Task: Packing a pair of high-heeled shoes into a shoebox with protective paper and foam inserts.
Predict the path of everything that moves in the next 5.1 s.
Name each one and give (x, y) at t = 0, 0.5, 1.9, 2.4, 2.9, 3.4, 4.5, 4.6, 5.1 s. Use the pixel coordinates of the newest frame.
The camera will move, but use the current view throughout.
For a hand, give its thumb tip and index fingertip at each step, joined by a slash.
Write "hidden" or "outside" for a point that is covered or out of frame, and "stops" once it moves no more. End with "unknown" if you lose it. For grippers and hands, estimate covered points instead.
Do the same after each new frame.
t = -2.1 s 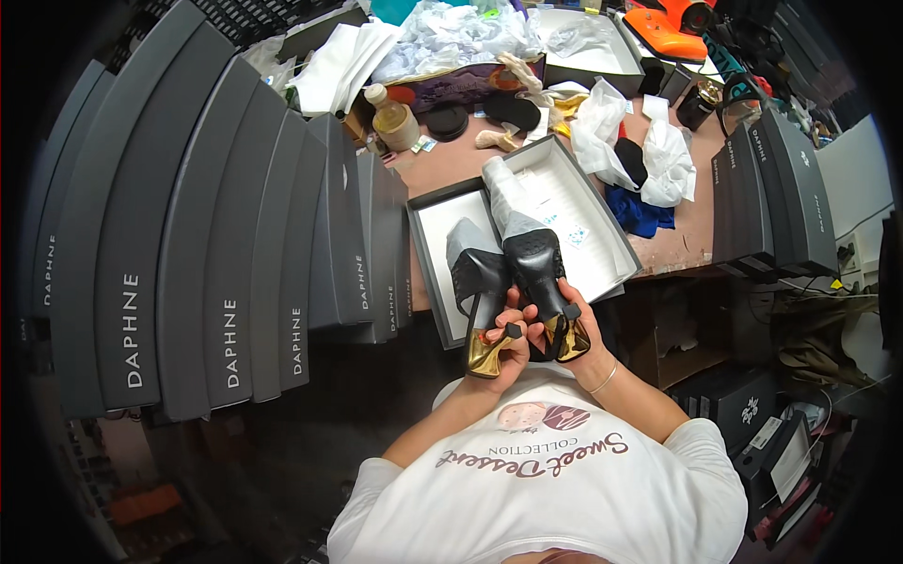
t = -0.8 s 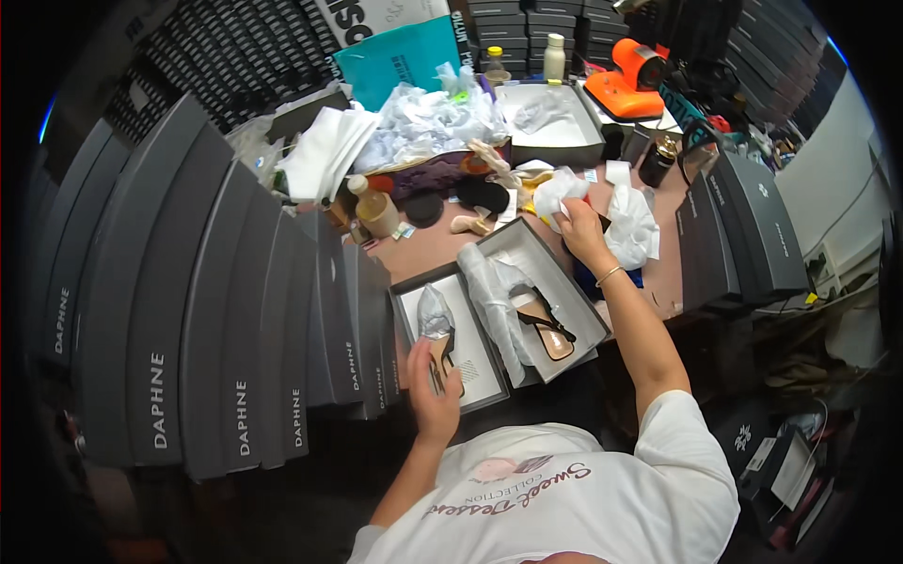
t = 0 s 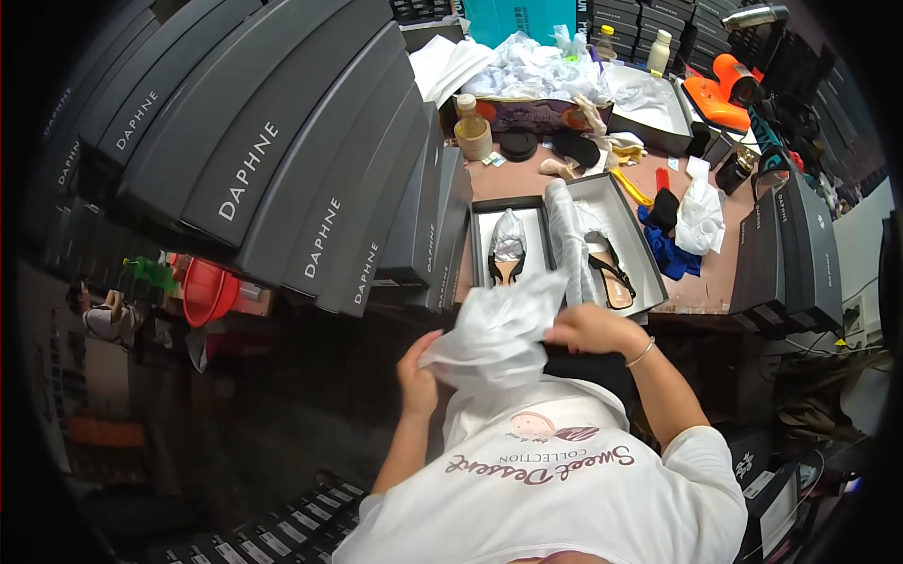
black high-heeled shoe with gold heel: (506, 254) (516, 246) (589, 246) (559, 245) (674, 297) (738, 311) (602, 247) (603, 244) (632, 196)
black high-heeled shoe with gold heel: (605, 265) (605, 265) (605, 265) (605, 265) (605, 265) (633, 232) (618, 214) stops
thin white shoe bag: (494, 336) (480, 336) (608, 250) (563, 240) (679, 292) (738, 303) (603, 249) (603, 247) (631, 188)
white ribbed foam sheet: (567, 240) (567, 240) (567, 240) (567, 240) (567, 240) (567, 240) (599, 223) (600, 221) (678, 211)
left hand: (432, 364)/(438, 333) (435, 301)/(443, 283) (618, 349)/(650, 327) (509, 243)/(519, 240) (619, 370)/(633, 340) (623, 241)/(635, 231) (570, 299)/(579, 274) (568, 296)/(576, 273) (576, 241)/(603, 224)
right hand: (546, 331)/(562, 339) (517, 288)/(517, 251) (588, 253)/(590, 226) (512, 281)/(514, 241) (671, 304)/(661, 289) (733, 320)/(729, 298) (606, 270)/(620, 246) (604, 270)/(618, 246) (641, 226)/(646, 200)

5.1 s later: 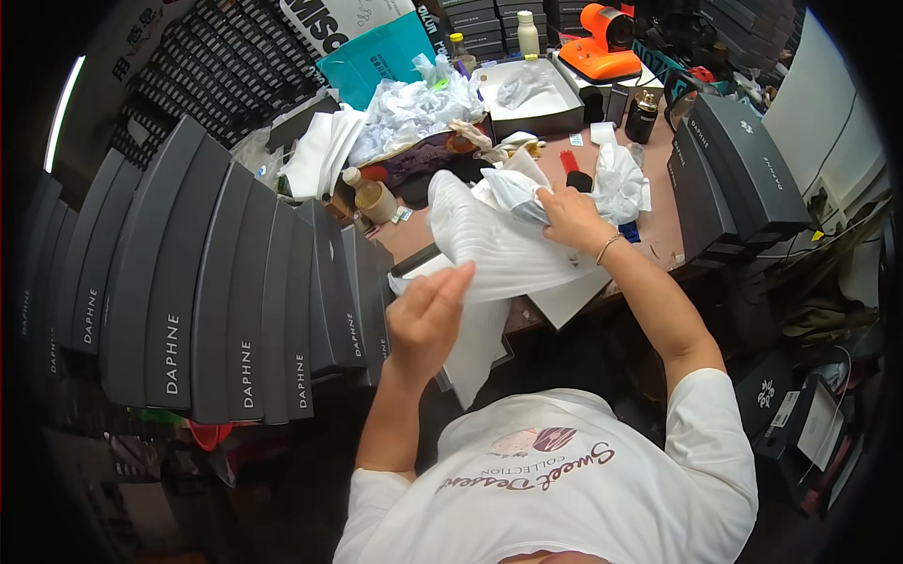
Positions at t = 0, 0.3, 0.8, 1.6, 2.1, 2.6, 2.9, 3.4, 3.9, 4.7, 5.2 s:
black high-heeled shoe with gold heel: (526, 202) (533, 194) (570, 148) (526, 249) (518, 249) (533, 267) hidden hidden hidden hidden hidden
black high-heeled shoe with gold heel: (419, 298) (419, 298) (419, 298) (419, 298) (419, 298) (419, 298) (419, 298) (419, 298) (419, 298) (419, 298) (390, 322)
thin white shoe bag: (519, 197) (526, 188) (562, 143) (523, 249) (510, 245) (533, 267) hidden hidden hidden hidden hidden
thin white shoe bag: (618, 182) (618, 182) (618, 182) (618, 182) (618, 182) (618, 182) (618, 182) (618, 182) (618, 182) (464, 316) (451, 385)
white ribbed foam sheet: (487, 261) (513, 277) (536, 273) (547, 318) (488, 297) (494, 278) (528, 256) (532, 248) (530, 267) (490, 253) (490, 253)
translucent striped wrapping paper: hidden hidden (540, 193) (579, 191) (579, 191) (582, 194) (586, 214) stops
gray shoebox with white interior: (547, 268) (547, 268) (547, 268) (547, 268) (547, 268) (547, 268) (547, 268) (547, 268) (529, 265) (521, 259) (521, 259)
left hand: (454, 295)/(469, 270) (521, 351)/(527, 322) (568, 283)/(561, 267) (501, 288)/(476, 264) (454, 248)/(452, 234) (443, 247)/(443, 238) (457, 279)/(479, 278) (537, 286)/(522, 257) (535, 293)/(528, 261) (427, 316)/(422, 300) (426, 408)/(417, 389)
right hand: (548, 226)/(543, 199) (563, 220)/(555, 192) (597, 183)/(584, 146) (542, 268)/(538, 251) (534, 277)/(528, 256) (553, 219)/(553, 208) (532, 261)/(526, 253) (531, 271)/(526, 257) (653, 192)/(664, 186) (489, 322)/(474, 295) (458, 340)/(443, 303)

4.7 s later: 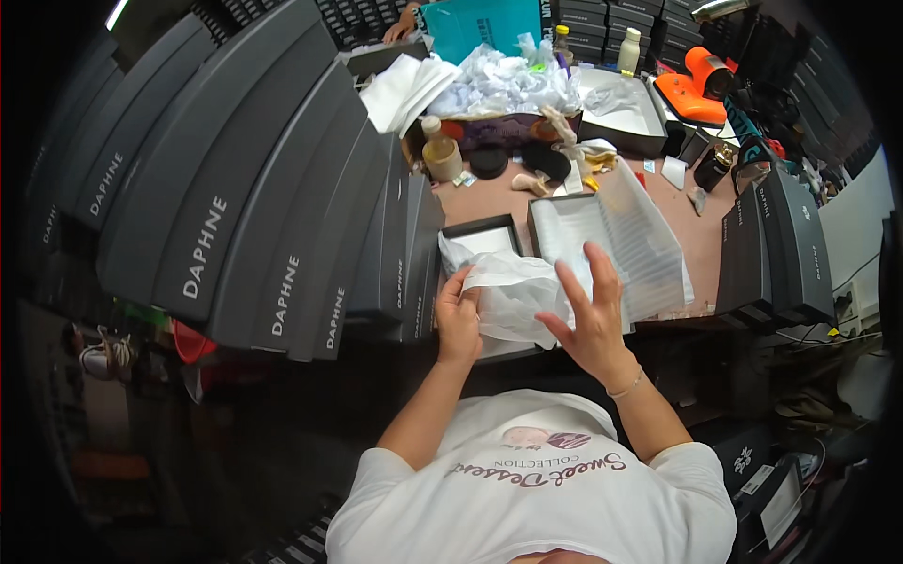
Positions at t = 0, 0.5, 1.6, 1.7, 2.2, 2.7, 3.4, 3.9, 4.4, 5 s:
black high-heeled shoe with gold heel: (457, 257) (477, 276) (560, 284) (552, 292) (563, 298) (556, 267) (564, 284) (550, 289) (537, 298) (521, 294)
thin white shoe bag: (515, 296) (473, 361) (538, 248) (529, 260) (519, 261) (566, 266) (545, 271) (531, 266) (531, 259) (509, 265)
left hand: (484, 284)/(483, 267) (448, 376)/(446, 355) (499, 261)/(507, 242) (494, 254)/(498, 237) (528, 274)/(529, 254) (578, 347)/(599, 335) (459, 243)/(466, 254) (434, 197)/(440, 203) (520, 334)/(485, 282) (480, 322)/(477, 297)
right hand: (553, 310)/(553, 278) (500, 317)/(496, 277) (580, 278)/(555, 286) (583, 285)/(554, 294) (584, 288)/(555, 289) (539, 272)/(537, 255) (574, 295)/(570, 265) (559, 326)/(550, 299) (552, 315)/(544, 320) (535, 294)/(525, 299)

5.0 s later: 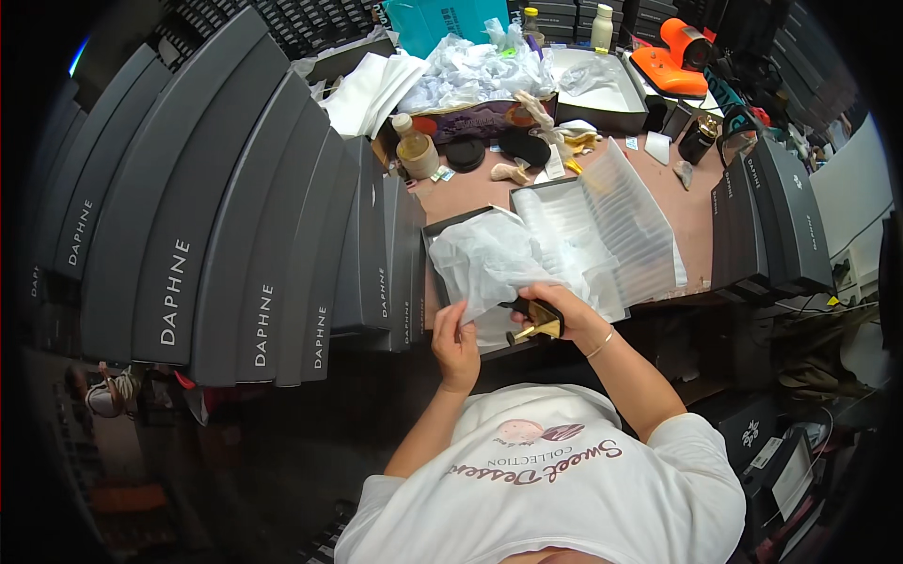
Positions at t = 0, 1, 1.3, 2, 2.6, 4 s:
black high-heeled shoe with gold heel: (508, 289) (507, 243) (457, 230) (572, 275) (562, 242) (573, 242)
thin white shoe bag: (491, 264) (513, 251) (463, 238) (572, 278) (559, 234) (573, 239)
gray shoebox lid with white interior: (473, 285) (473, 285) (473, 285) (473, 285) (473, 285) (677, 240)
left hand: (468, 322)/(463, 298) (474, 300)/(479, 280) (458, 277)/(451, 259) (506, 286)/(515, 251) (563, 242)/(567, 239) (630, 294)/(640, 282)
right hand: (521, 289)/(511, 295) (492, 287)/(492, 266) (531, 349)/(529, 327) (579, 334)/(585, 286) (571, 265)/(590, 232) (689, 258)/(665, 250)

